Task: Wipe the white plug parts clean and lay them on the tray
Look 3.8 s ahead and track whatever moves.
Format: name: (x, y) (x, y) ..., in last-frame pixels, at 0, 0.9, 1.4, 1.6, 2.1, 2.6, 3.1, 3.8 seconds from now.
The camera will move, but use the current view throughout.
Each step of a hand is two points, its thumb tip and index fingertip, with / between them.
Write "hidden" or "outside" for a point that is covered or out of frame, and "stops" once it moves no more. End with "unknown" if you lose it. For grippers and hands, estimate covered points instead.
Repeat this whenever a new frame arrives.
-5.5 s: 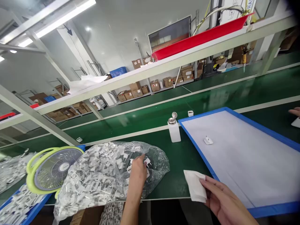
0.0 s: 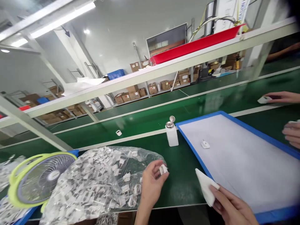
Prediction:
white wiping cloth: hidden (185, 181) (182, 173) (182, 179) (177, 185) (181, 177) (193, 185) (178, 179)
white plug part: (163, 169) (178, 179) (177, 176) (178, 178) (169, 173) (175, 179) (178, 178) (173, 181)
left hand: (166, 171)/(162, 162) (172, 183)/(182, 174) (173, 179)/(183, 174) (173, 182)/(182, 177) (168, 178)/(172, 170) (173, 184)/(180, 181) (176, 183)/(180, 175) (179, 186)/(181, 182)

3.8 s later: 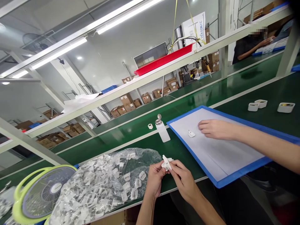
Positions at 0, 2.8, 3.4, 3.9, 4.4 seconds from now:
white wiping cloth: (167, 162) (187, 163) (177, 157) (172, 164) (169, 163)
white plug part: (165, 166) (206, 139) (206, 139) hidden hidden
white plug part: hidden (134, 157) (170, 166) stops
left hand: (168, 167)/(171, 166) (139, 157)/(137, 154) (170, 170)/(170, 155) (164, 173)/(173, 163) (164, 173)/(174, 169)
right hand: (173, 169)/(163, 166) (189, 165)/(191, 162) (179, 163)/(174, 161) (174, 172)/(169, 175) (172, 165)/(170, 172)

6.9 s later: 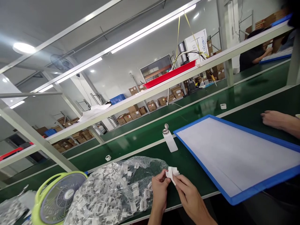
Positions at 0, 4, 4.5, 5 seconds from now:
white wiping cloth: (173, 174) hidden (191, 163) (184, 176)
white plug part: hidden (175, 172) (184, 177) (179, 180)
left hand: (174, 178)/(173, 174) (167, 177)/(176, 169) (184, 183)/(183, 174) (174, 183)/(183, 176)

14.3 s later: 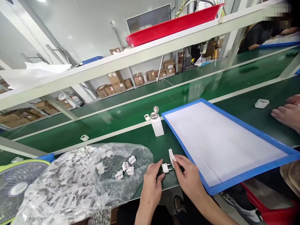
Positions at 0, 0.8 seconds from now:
white wiping cloth: (172, 157) (169, 170)
right hand: (175, 160)/(169, 157) (172, 182)/(164, 172)

